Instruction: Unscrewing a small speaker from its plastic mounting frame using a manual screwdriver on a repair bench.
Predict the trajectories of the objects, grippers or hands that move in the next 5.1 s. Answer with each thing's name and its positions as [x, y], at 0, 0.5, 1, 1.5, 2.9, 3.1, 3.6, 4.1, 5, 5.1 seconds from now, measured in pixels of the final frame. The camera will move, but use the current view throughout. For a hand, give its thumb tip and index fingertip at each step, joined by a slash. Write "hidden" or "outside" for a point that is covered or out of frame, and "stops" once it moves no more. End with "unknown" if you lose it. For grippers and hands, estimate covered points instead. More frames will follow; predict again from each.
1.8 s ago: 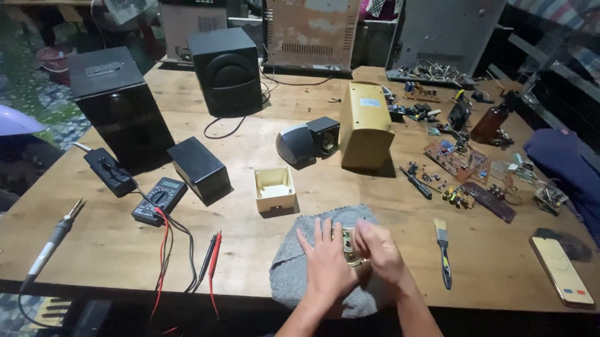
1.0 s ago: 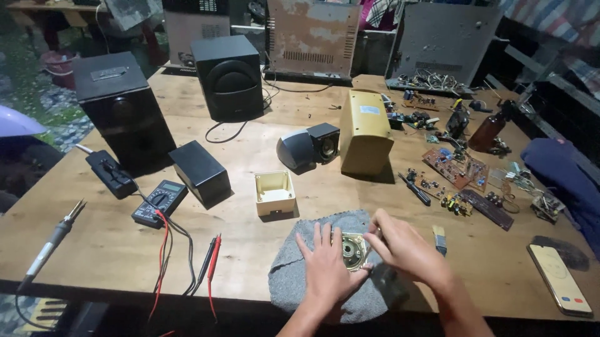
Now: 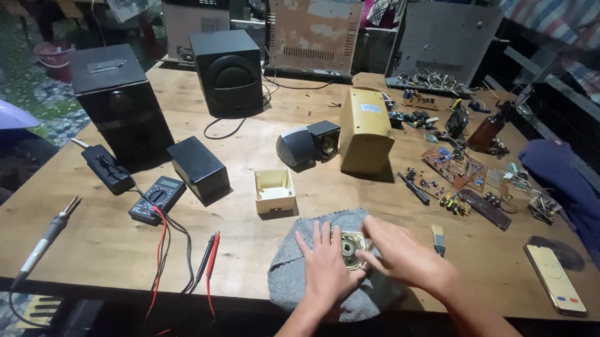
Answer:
right hand: [357, 256]/[370, 245] [368, 248]/[369, 242] [368, 244]/[370, 238] [370, 243]/[372, 238] [366, 244]/[372, 238] [366, 243]/[372, 238] [367, 243]/[372, 237] [364, 245]/[372, 236] [360, 258]/[360, 248] [363, 252]/[364, 242]

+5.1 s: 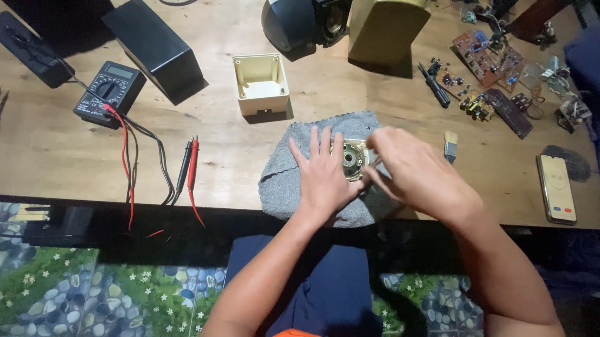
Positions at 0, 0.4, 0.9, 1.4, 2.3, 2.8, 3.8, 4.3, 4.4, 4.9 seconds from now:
small manual screwdriver: [375, 163] [378, 157] [370, 170] [373, 174] [411, 120] [411, 136] [399, 127] hidden hidden hidden
left hand: [365, 184]/[339, 137] [364, 186]/[339, 137] [357, 179]/[339, 136] [363, 180]/[340, 136] [372, 177]/[340, 135] [372, 177]/[340, 136] [373, 177]/[340, 133] [361, 178]/[327, 123] [356, 180]/[331, 129] [341, 181]/[330, 128]
right hand: [370, 168]/[372, 157] [375, 164]/[378, 150] [362, 178]/[368, 170] [362, 177]/[366, 174] [410, 120]/[400, 108] [403, 134]/[407, 114] [388, 124]/[390, 110] [350, 171]/[350, 142] [348, 172]/[347, 144] [345, 182]/[350, 147]

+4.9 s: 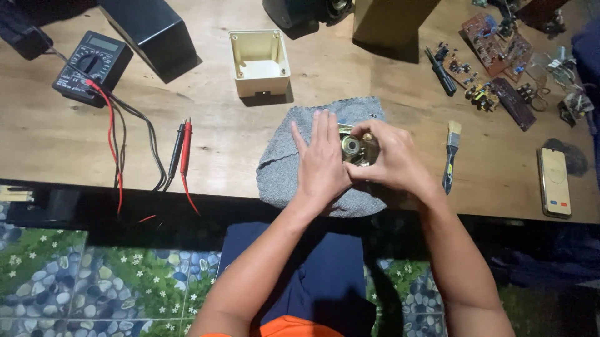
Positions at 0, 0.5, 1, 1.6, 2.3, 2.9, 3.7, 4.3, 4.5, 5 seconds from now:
small round metal speaker driver: [354, 147] [381, 112] [386, 119] [409, 127] [394, 143] [395, 142] [395, 142] [397, 143] [396, 142] [417, 153]
small manual screwdriver: hidden [417, 112] [409, 148] [410, 152] [410, 156] [412, 163] [415, 172] [421, 163] [417, 161] [439, 160]
left hand: [341, 170]/[333, 113] [370, 172]/[332, 114] [371, 171]/[332, 115] [371, 170]/[332, 115] [363, 193]/[308, 110] [286, 180]/[280, 151] [291, 186]/[274, 156] stops
right hand: [346, 170]/[353, 134] [388, 124]/[395, 95] [395, 115]/[391, 98] [411, 116]/[414, 105] [389, 163]/[395, 145] [363, 175]/[365, 160] [388, 175]/[409, 151] [400, 163]/[407, 148] [397, 164]/[405, 143] [421, 160]/[428, 159]

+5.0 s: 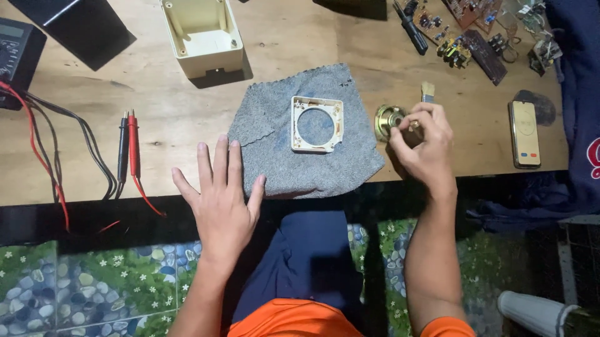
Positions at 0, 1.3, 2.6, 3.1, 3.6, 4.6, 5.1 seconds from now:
cream square plastic mounting frame: [317, 124] [299, 162] [298, 169] [298, 168] [298, 168] [295, 167] [315, 138]
small manual screwdriver: [414, 128] hidden hidden [414, 169] [429, 168] [330, 194] [365, 163]
left hand: [263, 177]/[236, 142] [264, 177]/[231, 141] [260, 177]/[224, 143] [248, 179]/[214, 148] [260, 197]/[259, 187] [229, 193]/[234, 189] [236, 207]/[242, 207]
right hand: [397, 130]/[404, 128] [317, 189]/[320, 176] [313, 198]/[317, 185] [392, 162]/[403, 148] [410, 161]/[415, 150] [311, 195]/[310, 186] [345, 153]/[345, 146]

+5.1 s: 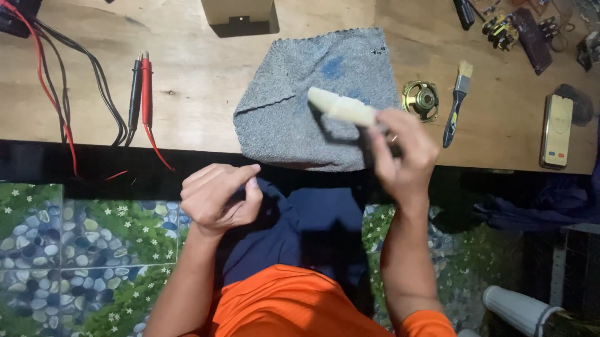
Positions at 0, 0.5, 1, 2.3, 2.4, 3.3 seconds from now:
cream square plastic mounting frame: [342, 108] [379, 74] [336, 116] stops
small manual screwdriver: [393, 140] [435, 83] [373, 166] [406, 74] [387, 85] hidden
grey cloth: [321, 101] [321, 101] [321, 101] [321, 101] [321, 101] [309, 105]
left hand: [253, 170]/[260, 171] [273, 188]/[273, 186] [274, 187]/[276, 185] [275, 155]/[270, 135] [281, 152]/[274, 129] [270, 108]/[245, 51]
right hand: [372, 128]/[374, 119] [406, 67]/[401, 68] [356, 148]/[349, 150] [395, 83]/[393, 67] [385, 98]/[380, 75] [371, 104]/[369, 80]

